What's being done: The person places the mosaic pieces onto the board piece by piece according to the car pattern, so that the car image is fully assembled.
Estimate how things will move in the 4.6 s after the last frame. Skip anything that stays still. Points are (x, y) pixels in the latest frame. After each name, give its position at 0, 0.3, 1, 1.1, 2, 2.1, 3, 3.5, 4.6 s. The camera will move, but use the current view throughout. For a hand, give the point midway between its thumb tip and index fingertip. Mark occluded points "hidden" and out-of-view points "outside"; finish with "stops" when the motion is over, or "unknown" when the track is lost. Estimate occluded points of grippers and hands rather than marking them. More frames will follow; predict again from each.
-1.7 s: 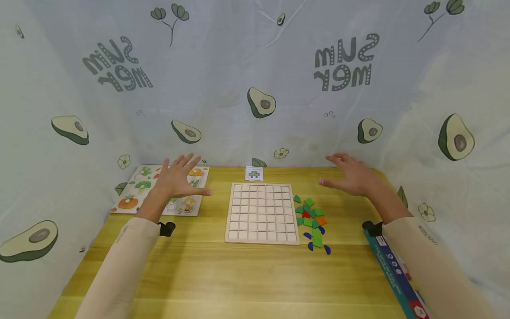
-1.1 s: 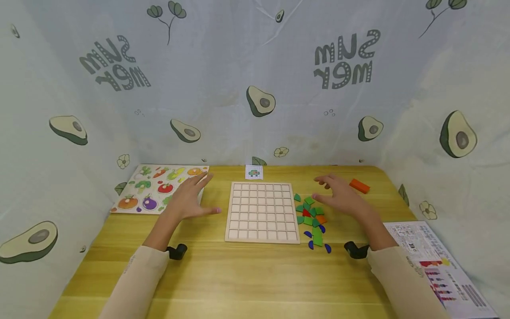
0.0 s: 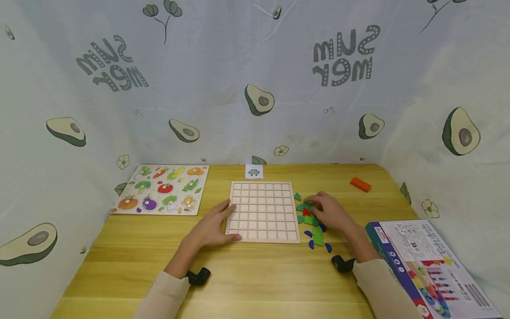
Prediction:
dark green quarter-circle tile: (308, 206) (308, 206) (309, 208) (309, 208) (307, 202) (305, 201) (270, 199) (257, 199) (252, 201)
right hand: (318, 206) (318, 206) (318, 210) (317, 210) (318, 205) (315, 204) (281, 201) (266, 201) (261, 202)

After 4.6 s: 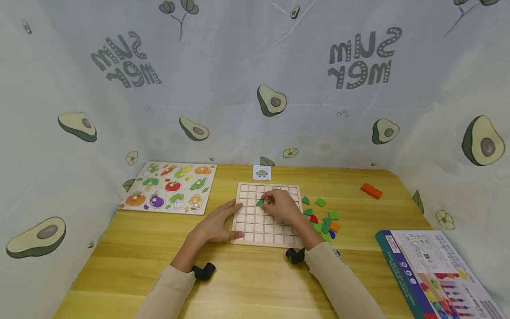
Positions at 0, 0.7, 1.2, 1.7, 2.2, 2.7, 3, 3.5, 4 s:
light green square tile: (320, 202) (320, 202) (320, 202) (320, 202) (320, 202) (321, 202) (321, 202) (314, 199) (301, 200)
right hand: (269, 204) (289, 201) (312, 202) (327, 203) (333, 204) (333, 206) (334, 206) (327, 203) (312, 202)

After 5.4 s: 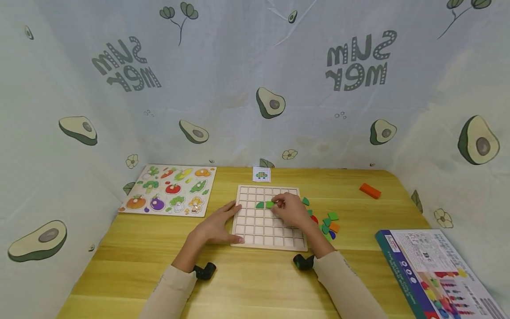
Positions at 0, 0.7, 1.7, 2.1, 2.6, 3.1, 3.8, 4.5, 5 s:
dark green quarter-circle tile: (305, 201) (305, 201) (304, 201) (306, 201) (308, 201) (308, 201) (298, 201) (286, 202) (279, 203)
right hand: (281, 206) (280, 206) (310, 202) (315, 202) (317, 203) (317, 204) (307, 203) (294, 205) (288, 206)

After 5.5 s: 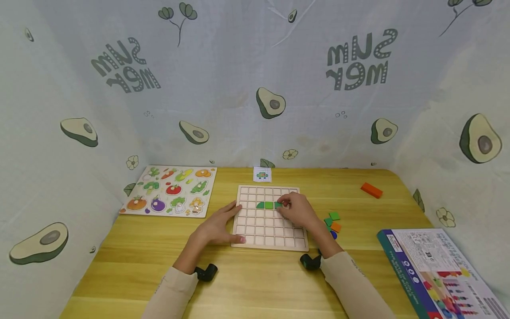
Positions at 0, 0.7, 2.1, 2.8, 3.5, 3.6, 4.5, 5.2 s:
dark green quarter-circle tile: hidden hidden hidden (311, 211) (309, 211) (309, 210) (293, 205) (274, 208)
right hand: (287, 207) (286, 207) (317, 210) (320, 213) (321, 213) (321, 213) (305, 208) (284, 211)

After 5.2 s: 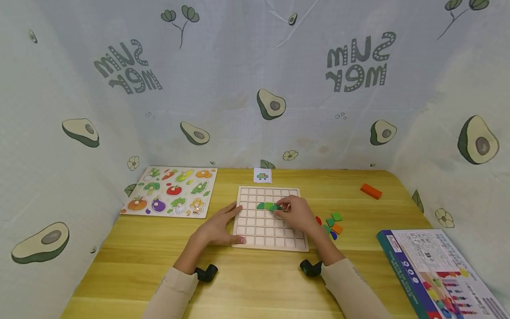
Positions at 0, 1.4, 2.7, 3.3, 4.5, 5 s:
dark green quarter-circle tile: (274, 208) (251, 212) stops
right hand: (284, 211) (261, 215) (308, 212) (327, 226) (331, 231) (330, 225)

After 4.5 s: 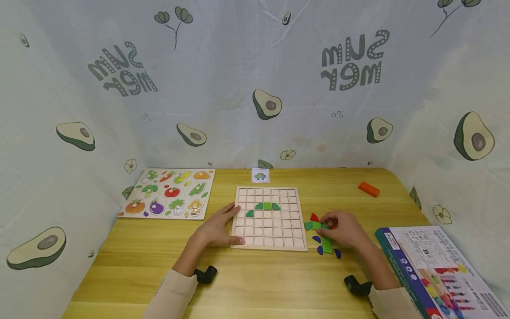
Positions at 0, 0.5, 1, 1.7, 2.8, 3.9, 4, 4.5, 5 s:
light green square tile: (316, 225) (316, 220) (302, 213) (276, 211) (259, 213) stops
right hand: (329, 229) (328, 224) (314, 217) (288, 215) (269, 215) (291, 214) (299, 214) (332, 217) (345, 229)

